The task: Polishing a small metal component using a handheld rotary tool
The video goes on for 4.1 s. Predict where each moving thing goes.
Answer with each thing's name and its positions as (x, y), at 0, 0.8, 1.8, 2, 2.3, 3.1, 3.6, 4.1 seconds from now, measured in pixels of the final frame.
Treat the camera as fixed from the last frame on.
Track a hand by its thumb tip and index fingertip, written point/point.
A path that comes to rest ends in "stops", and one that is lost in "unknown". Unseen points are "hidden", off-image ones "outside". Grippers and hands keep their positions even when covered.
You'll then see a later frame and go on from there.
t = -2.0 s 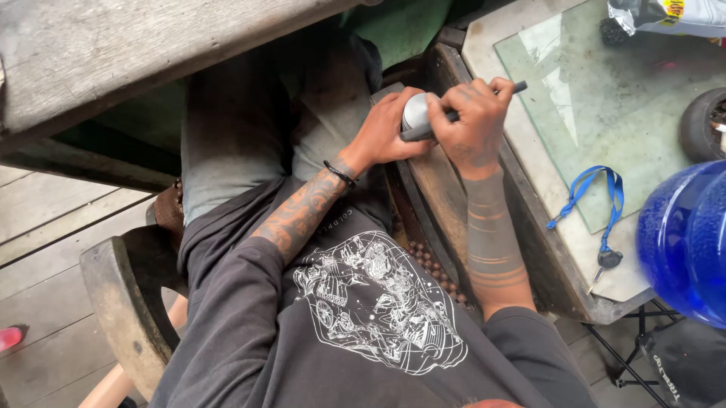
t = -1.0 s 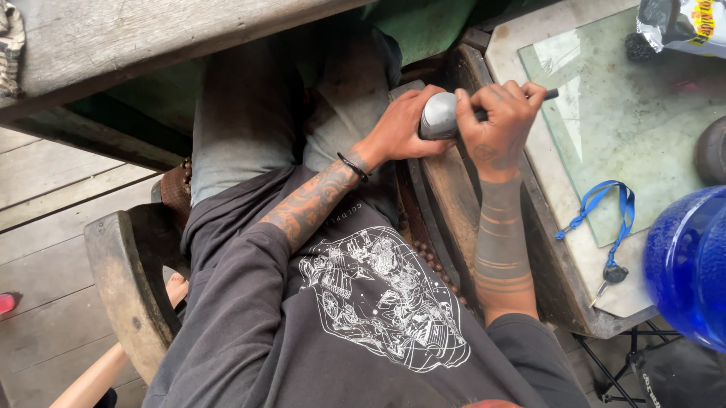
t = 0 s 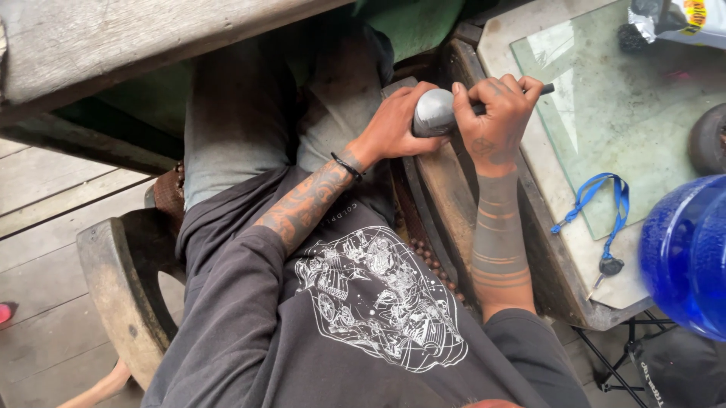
long dark hand file: (481, 109) (486, 107) (466, 113) (487, 106) (476, 109) (480, 109) (482, 108) (468, 113)
right hand: (458, 83)/(472, 111) (464, 79)/(479, 108) (440, 89)/(457, 117) (463, 80)/(477, 107) (450, 83)/(466, 111) (455, 82)/(468, 107) (458, 82)/(472, 108) (442, 90)/(457, 115)

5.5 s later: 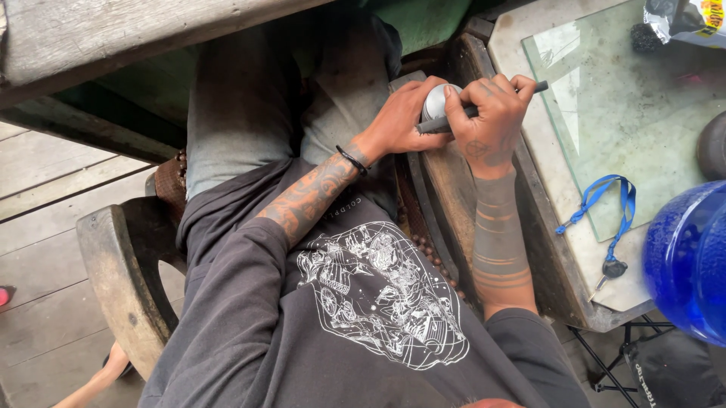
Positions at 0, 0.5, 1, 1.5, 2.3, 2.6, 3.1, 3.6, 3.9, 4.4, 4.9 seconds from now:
long dark hand file: (474, 110) (474, 109) (474, 110) (476, 109) (479, 107) (483, 106) (483, 105) (480, 106) (495, 102) (487, 105) (478, 108)
right hand: (450, 85)/(466, 113) (450, 86)/(466, 114) (449, 86)/(466, 113) (453, 84)/(468, 111) (455, 81)/(471, 109) (459, 80)/(475, 109) (459, 80)/(474, 107) (456, 81)/(470, 109) (472, 76)/(485, 105) (463, 78)/(476, 106) (454, 82)/(467, 111)

